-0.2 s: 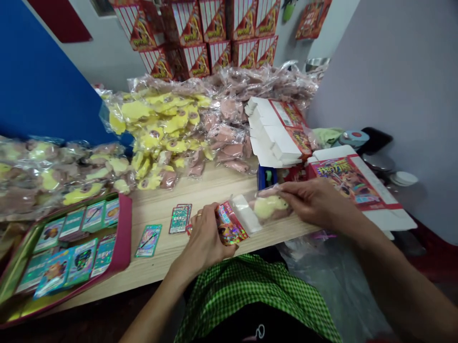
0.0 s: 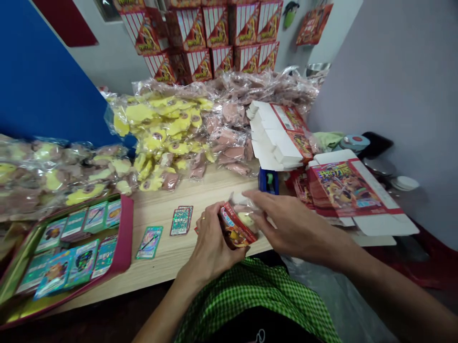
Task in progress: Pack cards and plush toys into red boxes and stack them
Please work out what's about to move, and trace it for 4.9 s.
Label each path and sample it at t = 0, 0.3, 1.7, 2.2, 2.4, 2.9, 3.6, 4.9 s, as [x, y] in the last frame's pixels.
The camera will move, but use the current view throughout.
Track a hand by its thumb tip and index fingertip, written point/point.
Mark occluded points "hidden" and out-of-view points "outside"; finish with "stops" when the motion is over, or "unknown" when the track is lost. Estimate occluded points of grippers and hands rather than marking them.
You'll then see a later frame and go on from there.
small red toy box: [236, 225] [227, 225] [224, 235] [224, 235] [224, 235] [217, 232] [214, 229] [214, 222]
trading cards: [180, 221] [180, 221] [184, 215] [186, 197] [221, 187] [215, 191] [212, 204] hidden
left hand: [242, 244]/[224, 204] [244, 229]/[205, 201] [156, 227]/[161, 229] [182, 198]/[174, 195] [220, 203]/[209, 193] [205, 218]/[204, 210] [202, 224]/[204, 228] [202, 235]/[199, 224]
right hand: [261, 210]/[250, 204] [252, 205]/[245, 209] [191, 218]/[188, 221] [191, 190]/[193, 199] [232, 181]/[223, 183] [239, 189]/[224, 192] [241, 200]/[226, 212] [239, 222]/[228, 220]

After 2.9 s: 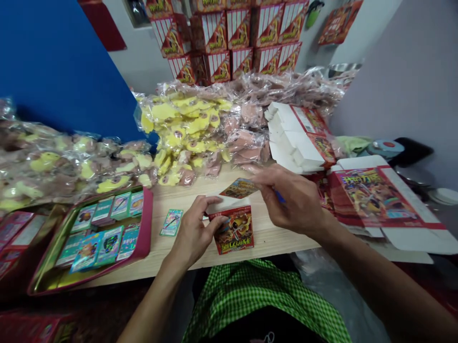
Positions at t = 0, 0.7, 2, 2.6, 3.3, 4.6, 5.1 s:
small red toy box: [233, 229] [231, 225] [232, 219] [232, 226] [255, 221] [258, 228] [259, 228]
trading cards: [239, 188] [236, 200] hidden hidden hidden hidden hidden
left hand: [223, 215]/[222, 207] [221, 219]/[223, 223] [220, 230]/[218, 220] [219, 235]/[226, 225] [245, 230]/[258, 221] [255, 236]/[257, 227] [264, 238]/[269, 226]
right hand: [262, 187]/[248, 189] [264, 199]/[251, 208] [257, 221]/[247, 218] [259, 229]/[250, 229] [294, 201]/[291, 200] [264, 232]/[261, 200] [265, 232]/[269, 201]

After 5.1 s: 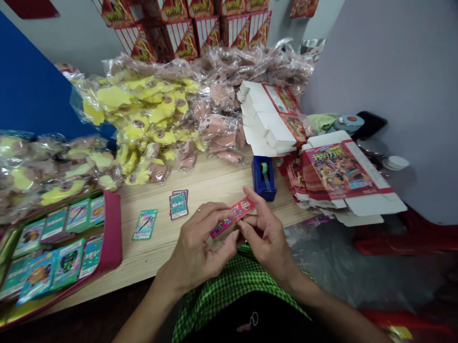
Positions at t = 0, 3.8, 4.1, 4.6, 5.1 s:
red and white display carton: hidden [167, 142] [89, 138] [182, 208] [225, 241]
left hand: [236, 229]/[239, 216] [181, 196]/[135, 162] [66, 190]/[52, 163] [123, 205]/[126, 180] [201, 214]/[155, 182]
right hand: [237, 222]/[242, 189] [157, 60]/[163, 87] [177, 24]/[147, 43] [222, 153]/[196, 117] [228, 187]/[230, 195]

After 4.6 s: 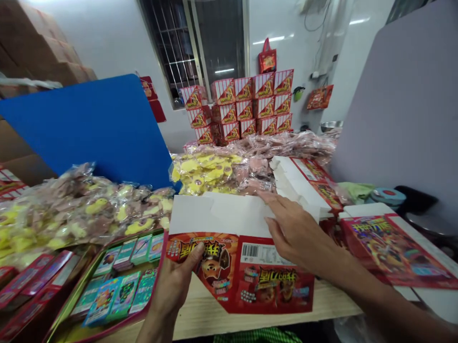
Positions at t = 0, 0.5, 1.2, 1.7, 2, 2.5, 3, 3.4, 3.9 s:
red and white display carton: [240, 255] [274, 299] [245, 280] [247, 305] [254, 318] [256, 326] [256, 328] outside outside
left hand: [205, 244]/[199, 226] [247, 267]/[216, 230] [202, 286]/[206, 274] [205, 316]/[204, 288] [205, 324]/[213, 324] [223, 340]/[236, 313] [223, 280]/[229, 270] [229, 308]/[236, 317] [210, 304]/[211, 291]
right hand: [270, 217]/[254, 193] [275, 245]/[277, 252] [284, 249]/[278, 251] [282, 281]/[269, 250] [290, 314]/[291, 324] [285, 320]/[262, 310] [264, 261]/[251, 258] [287, 293]/[255, 304] [285, 270]/[270, 261]

